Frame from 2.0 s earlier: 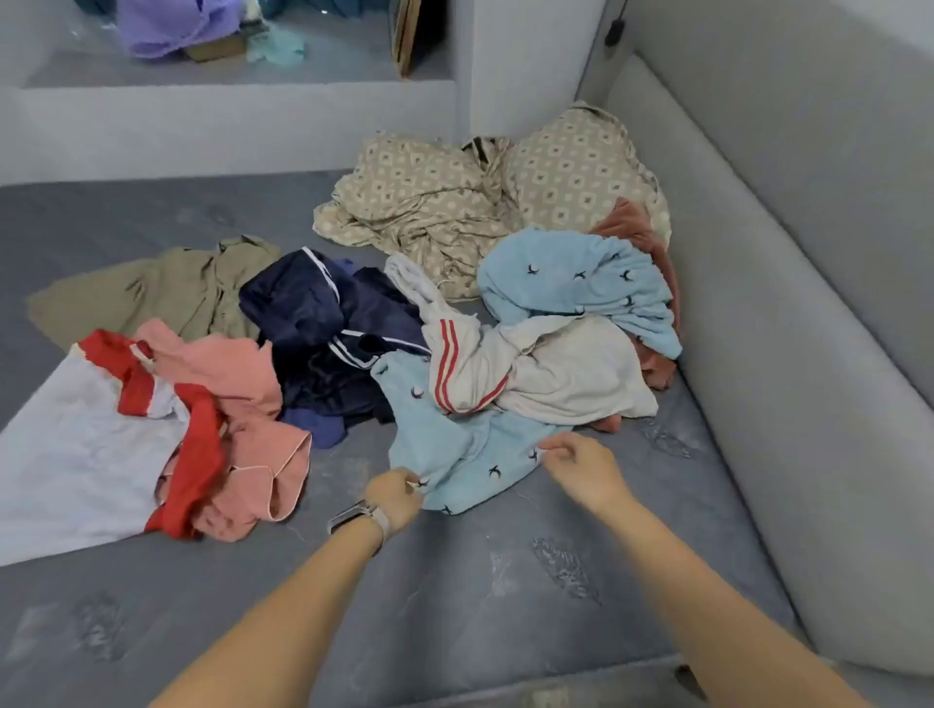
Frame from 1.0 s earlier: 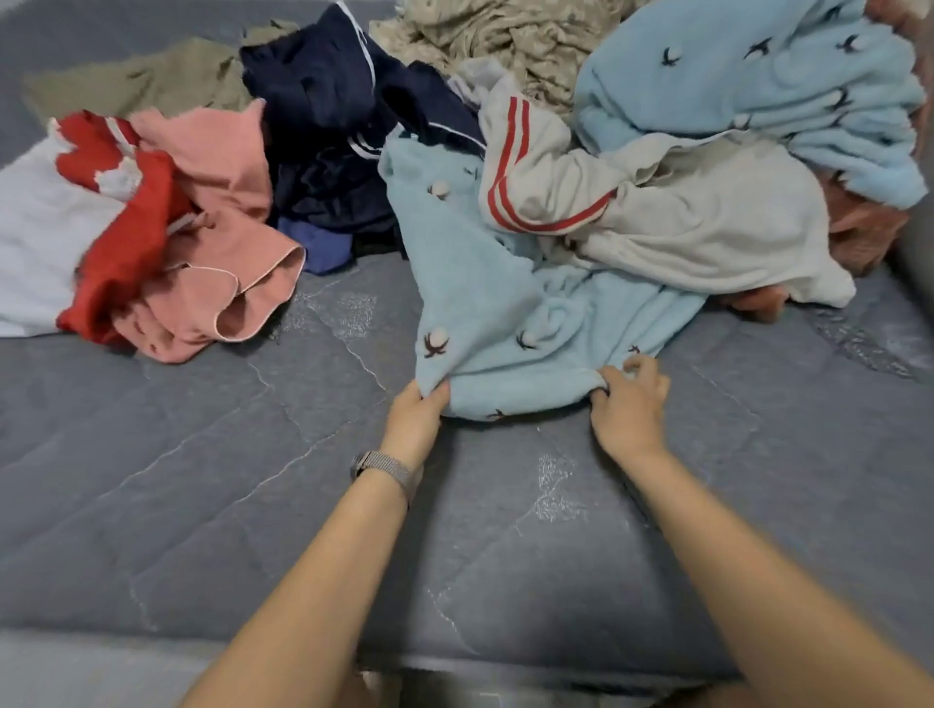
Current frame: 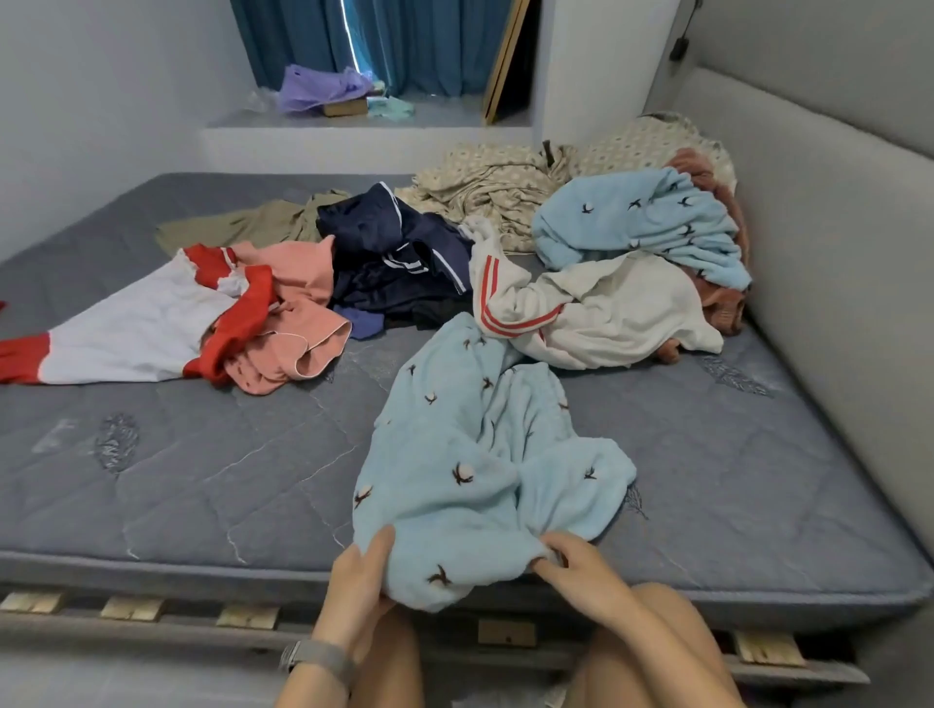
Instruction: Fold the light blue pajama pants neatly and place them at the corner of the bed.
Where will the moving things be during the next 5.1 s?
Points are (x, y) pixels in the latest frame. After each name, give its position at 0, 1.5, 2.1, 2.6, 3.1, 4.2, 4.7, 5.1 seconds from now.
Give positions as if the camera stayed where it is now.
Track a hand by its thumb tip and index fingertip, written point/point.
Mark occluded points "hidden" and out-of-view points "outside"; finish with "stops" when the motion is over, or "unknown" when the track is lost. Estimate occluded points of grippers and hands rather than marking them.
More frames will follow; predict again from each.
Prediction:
light blue pajama pants: (470, 467) (448, 349) (425, 452) (416, 454) (408, 421) (414, 427) stops
left hand: (395, 523)/(402, 515) (270, 314)/(293, 292) (312, 504)/(333, 453) (244, 529)/(245, 482) (248, 422)/(251, 395) (485, 503)/(487, 496) (497, 457)/(474, 440) (517, 504)/(519, 424)
right hand: (531, 557)/(532, 568) (688, 327)/(673, 316) (620, 481)/(620, 482) (615, 462)/(636, 443) (647, 450)/(669, 449) (680, 441)/(669, 444) (621, 496)/(614, 463) (586, 528)/(576, 507)

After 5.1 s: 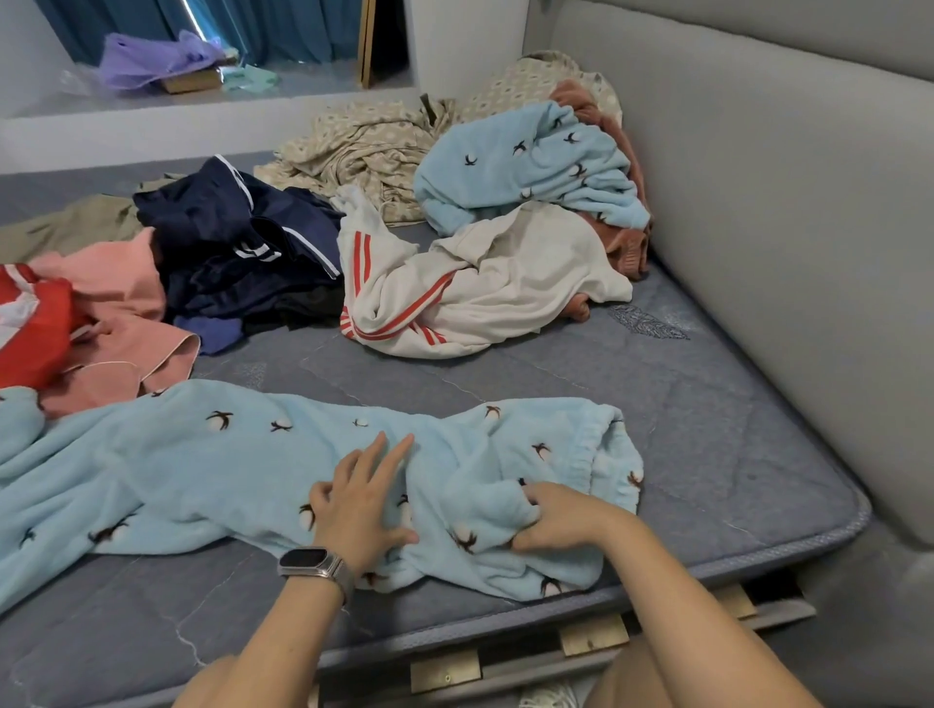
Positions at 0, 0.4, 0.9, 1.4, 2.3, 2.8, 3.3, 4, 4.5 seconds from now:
light blue pajama pants: (263, 474) (270, 470) (271, 470) (276, 474) (311, 484) (342, 461) (327, 475) (333, 474) (323, 507)
left hand: (421, 529)/(406, 430) (420, 472)/(409, 438) (432, 466)/(427, 439) (439, 544)/(480, 472) (271, 479)/(204, 532) (322, 460)/(320, 462) (294, 503)/(299, 502) (268, 505)/(279, 498) (290, 545)/(267, 558)
right hand: (504, 544)/(492, 516) (555, 400)/(564, 397) (597, 477)/(593, 471) (589, 438)/(581, 434) (625, 412)/(616, 375) (457, 472)/(473, 408) (520, 531)/(478, 460) (456, 527)/(483, 532) (494, 556)/(512, 561)

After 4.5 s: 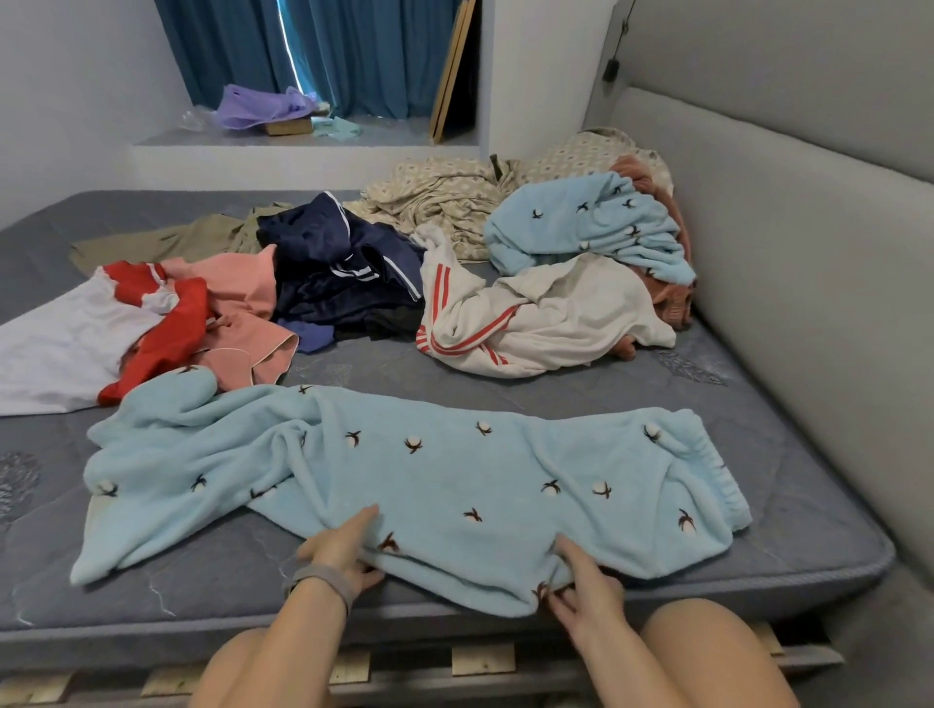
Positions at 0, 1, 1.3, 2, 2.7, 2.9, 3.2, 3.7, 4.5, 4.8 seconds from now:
light blue pajama pants: (409, 482) (403, 478) (406, 475) (417, 457) (421, 457) (425, 459) (431, 458) (411, 453) (403, 450) (396, 445)
left hand: (380, 509)/(353, 522) (463, 506)/(444, 513) (461, 503)/(443, 505) (481, 485)/(464, 490) (373, 463)/(363, 468) (301, 457)/(296, 462) (276, 462)/(269, 472) (121, 456)/(131, 469) (162, 433)/(165, 449) (166, 430)/(173, 433)
right hand: (551, 540)/(563, 551) (639, 438)/(640, 429) (629, 411)/(631, 397) (610, 410)/(609, 383) (567, 503)/(580, 542) (508, 511)/(512, 547) (408, 484)/(407, 499) (406, 488)/(417, 486) (370, 486)/(391, 482) (356, 474)/(377, 472)

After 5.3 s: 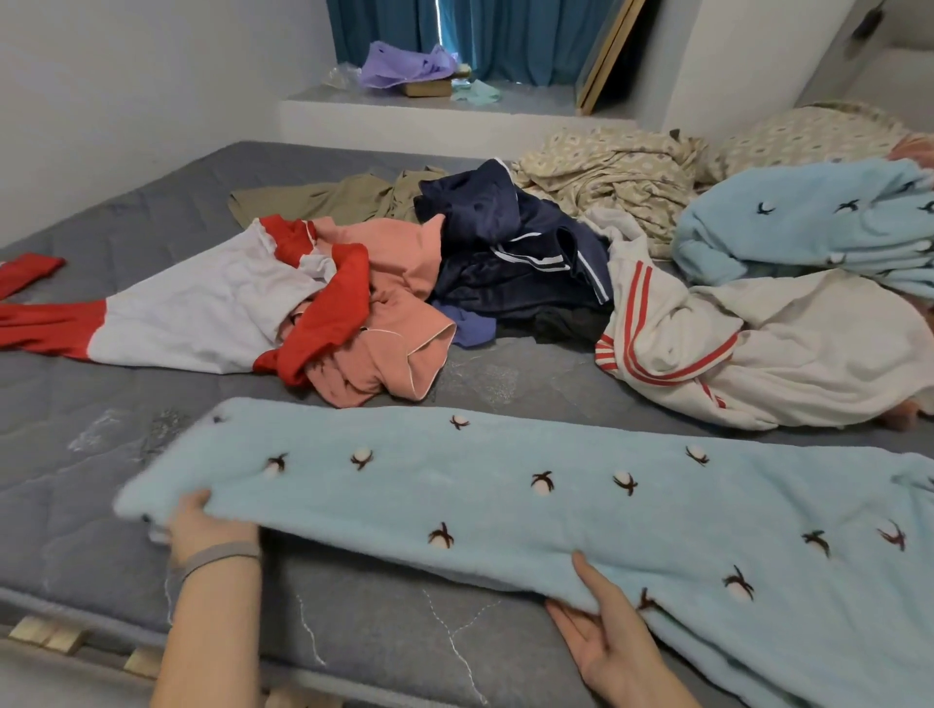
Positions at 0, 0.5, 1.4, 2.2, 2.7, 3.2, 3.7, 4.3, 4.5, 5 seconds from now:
light blue pajama pants: (598, 518) (604, 521) (708, 544) (776, 557) (788, 562) (800, 571) (781, 565) (765, 567) (773, 566) (758, 570)
left hand: (244, 445)/(230, 443) (265, 486)/(247, 506) (430, 443)/(425, 428) (584, 581)/(583, 483) (527, 521)/(509, 456) (564, 588)/(570, 534) (686, 599)/(615, 503) (487, 517)/(470, 480) (502, 537)/(480, 481) (727, 653)/(698, 553)
right hand: (563, 554)/(562, 552) (552, 560)/(555, 553) (687, 610)/(668, 620) (786, 492)/(764, 511) (731, 494)/(745, 522) (795, 576)/(818, 500) (700, 539)/(715, 476) (701, 510)/(718, 499) (695, 519)/(753, 465) (832, 527)/(840, 483)

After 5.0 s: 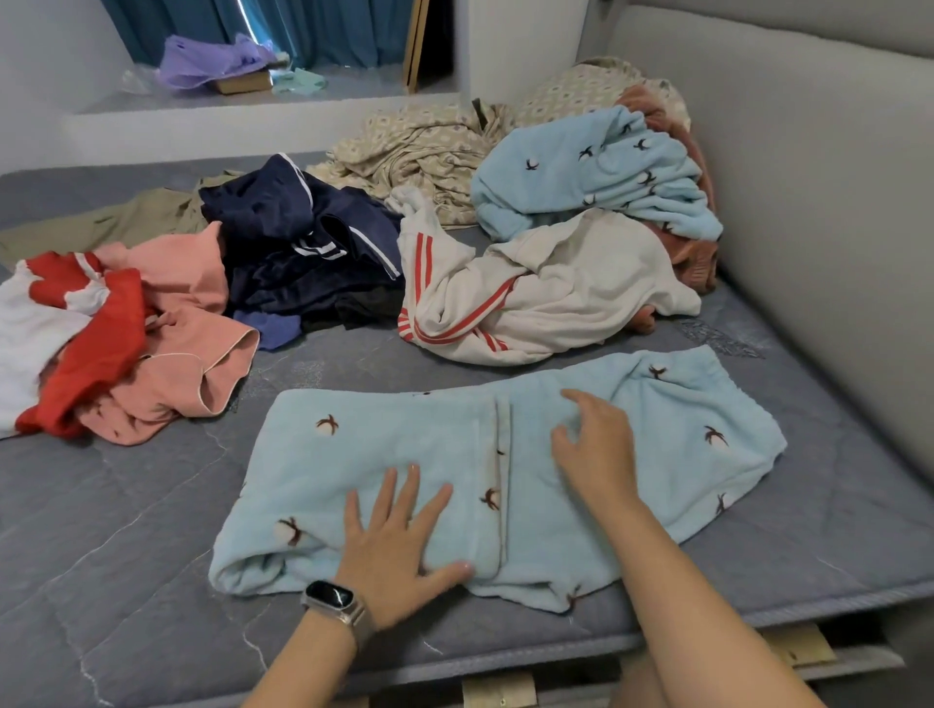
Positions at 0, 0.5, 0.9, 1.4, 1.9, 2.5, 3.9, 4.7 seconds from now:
light blue pajama pants: (504, 482) (497, 486) (497, 486) (421, 460) (384, 467) (383, 470) (25, 351) hidden
left hand: (470, 558)/(457, 483) (541, 534)/(507, 464) (519, 492)/(497, 450) (276, 435)/(333, 422) (259, 470)/(252, 461) (299, 476)/(303, 437) outside unknown
right hand: (561, 429)/(566, 392) (671, 437)/(775, 450) (640, 380)/(651, 371) (327, 414)/(347, 370) (288, 444)/(301, 427) (307, 448)/(307, 401) (162, 279)/(180, 309) outside

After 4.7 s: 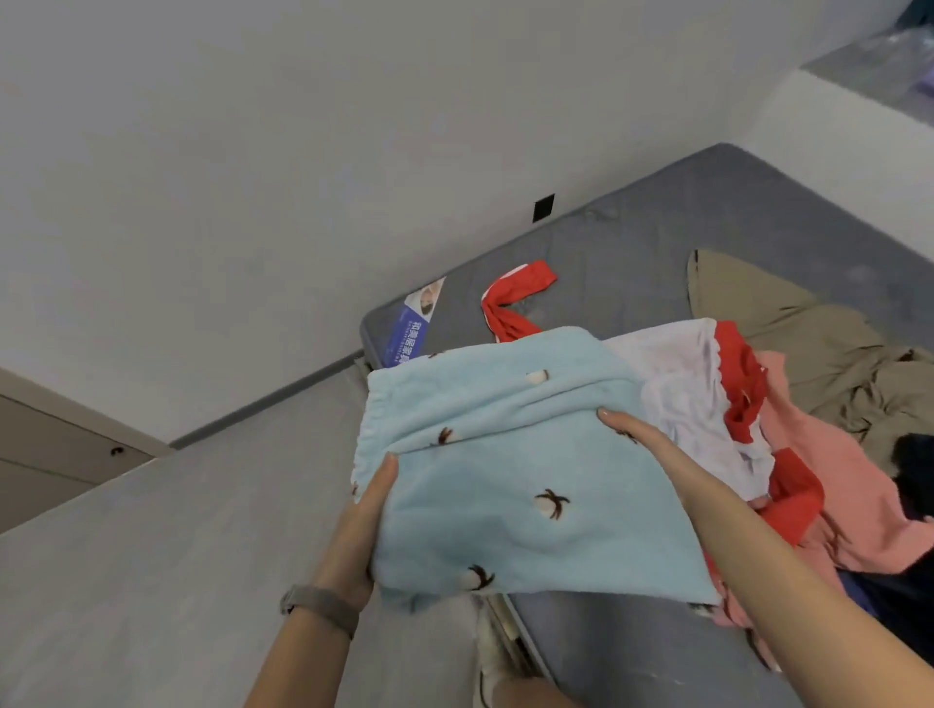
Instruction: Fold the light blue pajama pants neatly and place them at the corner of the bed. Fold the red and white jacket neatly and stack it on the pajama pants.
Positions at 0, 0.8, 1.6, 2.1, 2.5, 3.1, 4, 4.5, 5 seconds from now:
light blue pajama pants: (518, 467) (414, 306) (422, 314) (423, 315) (440, 295) (469, 309) stops
red and white jacket: (686, 401) (686, 401) (615, 333) (579, 284) (579, 284) (579, 284) (634, 330) (701, 404) (876, 493)
left hand: (399, 457)/(409, 448) (366, 293)/(373, 315) (386, 317)/(391, 324) (388, 314)/(390, 327) (401, 299)/(409, 300) (455, 309)/(446, 291) (497, 361)/(499, 360) (582, 486)/(584, 488) (686, 487)/(677, 493)
right hand: (598, 416)/(577, 422) (447, 279)/(448, 287) (558, 319)/(552, 309) (478, 289)/(497, 287) (483, 282)/(492, 283) (447, 302)/(455, 279) (586, 369)/(601, 362) (676, 491)/(667, 489) (863, 545)/(835, 545)

